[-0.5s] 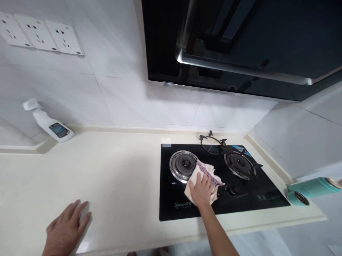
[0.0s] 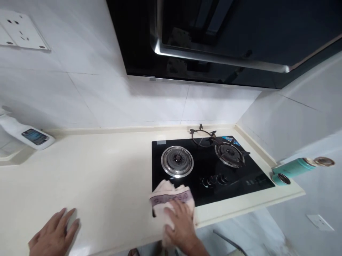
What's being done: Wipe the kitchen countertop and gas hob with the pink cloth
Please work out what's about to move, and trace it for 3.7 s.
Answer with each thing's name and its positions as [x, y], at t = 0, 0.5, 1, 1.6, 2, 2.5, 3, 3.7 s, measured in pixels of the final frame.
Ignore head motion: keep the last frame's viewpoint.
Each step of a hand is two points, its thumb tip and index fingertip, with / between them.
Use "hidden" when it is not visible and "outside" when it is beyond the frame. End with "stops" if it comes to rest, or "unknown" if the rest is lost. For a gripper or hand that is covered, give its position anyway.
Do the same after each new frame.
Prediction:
pink cloth with purple stripe: [171, 201] [224, 208] [126, 238] [162, 192] [108, 237] [120, 234] [145, 219] [66, 244]
left hand: [74, 224]/[78, 206] [75, 220]/[75, 212] [76, 223]/[76, 213] [77, 225]/[77, 215] [78, 226]/[78, 215] [101, 237]/[97, 220] [166, 247]/[156, 213] outside/[69, 243]
right hand: [166, 227]/[164, 211] [214, 211]/[220, 205] outside/[115, 248] [150, 203]/[153, 189] [114, 233]/[112, 224] [157, 193]/[158, 183] [159, 194]/[160, 183] [161, 198]/[161, 183]

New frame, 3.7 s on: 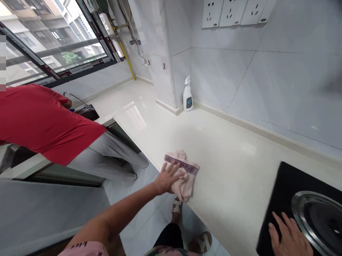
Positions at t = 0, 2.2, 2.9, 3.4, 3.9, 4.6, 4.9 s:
pink cloth with purple stripe: [181, 173] [201, 136] [181, 152] [197, 123] [241, 162] [212, 135] [254, 142]
left hand: [175, 195]/[183, 174] [207, 144]/[205, 136] [183, 156]/[183, 144] [205, 125]/[200, 118] [248, 176]/[249, 166] [217, 142]/[218, 133] [261, 151]/[264, 142]
right hand: [270, 228]/[273, 212] [249, 196]/[257, 186] [252, 197]/[255, 188] unknown

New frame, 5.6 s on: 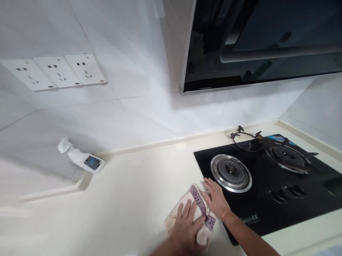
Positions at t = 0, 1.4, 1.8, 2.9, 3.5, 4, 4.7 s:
pink cloth with purple stripe: [192, 216] [168, 198] [202, 154] [242, 207] [191, 172] [244, 251] [216, 196]
left hand: [202, 243]/[204, 215] [140, 221]/[139, 208] [141, 222]/[140, 209] [140, 219]/[139, 207] [140, 218]/[138, 207] stops
right hand: [204, 193]/[202, 183] [162, 210]/[164, 196] [199, 154]/[199, 147] [235, 206]/[236, 199] [186, 179]/[187, 169] outside/[247, 253] [211, 205]/[211, 195]

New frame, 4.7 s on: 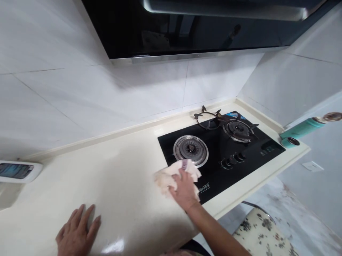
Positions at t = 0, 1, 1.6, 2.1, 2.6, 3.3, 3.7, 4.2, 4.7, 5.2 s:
pink cloth with purple stripe: [176, 178] [185, 225] [159, 168] [175, 216] [212, 206] [243, 173] [238, 165] [230, 154] [225, 145] [211, 142]
left hand: [94, 219]/[92, 207] [94, 219]/[93, 207] [96, 220]/[95, 208] [97, 218]/[95, 206] [95, 217]/[95, 202] [159, 180]/[154, 172] [160, 180]/[154, 173] [159, 183]/[154, 175] stops
right hand: [171, 187]/[172, 178] [189, 243]/[186, 229] [159, 175]/[161, 168] [174, 232]/[174, 219] [214, 213]/[213, 207] [244, 176]/[245, 172] unknown

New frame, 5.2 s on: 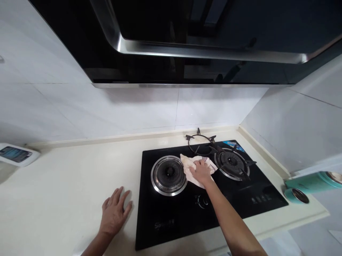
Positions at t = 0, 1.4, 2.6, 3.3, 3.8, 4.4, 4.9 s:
pink cloth with purple stripe: [197, 170] [226, 219] [208, 167] [190, 177] [163, 218] [223, 223] [263, 210]
right hand: [190, 167]/[194, 164] [229, 211]/[225, 208] [203, 162]/[208, 161] [183, 175]/[186, 173] [157, 239]/[162, 222] [223, 224]/[224, 221] [263, 204]/[267, 196]

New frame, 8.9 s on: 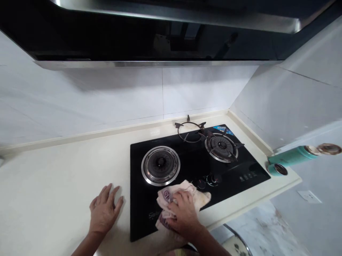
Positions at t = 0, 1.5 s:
pink cloth with purple stripe: [181, 203] [210, 163]
right hand: [166, 220]/[168, 207] [197, 168]/[199, 164]

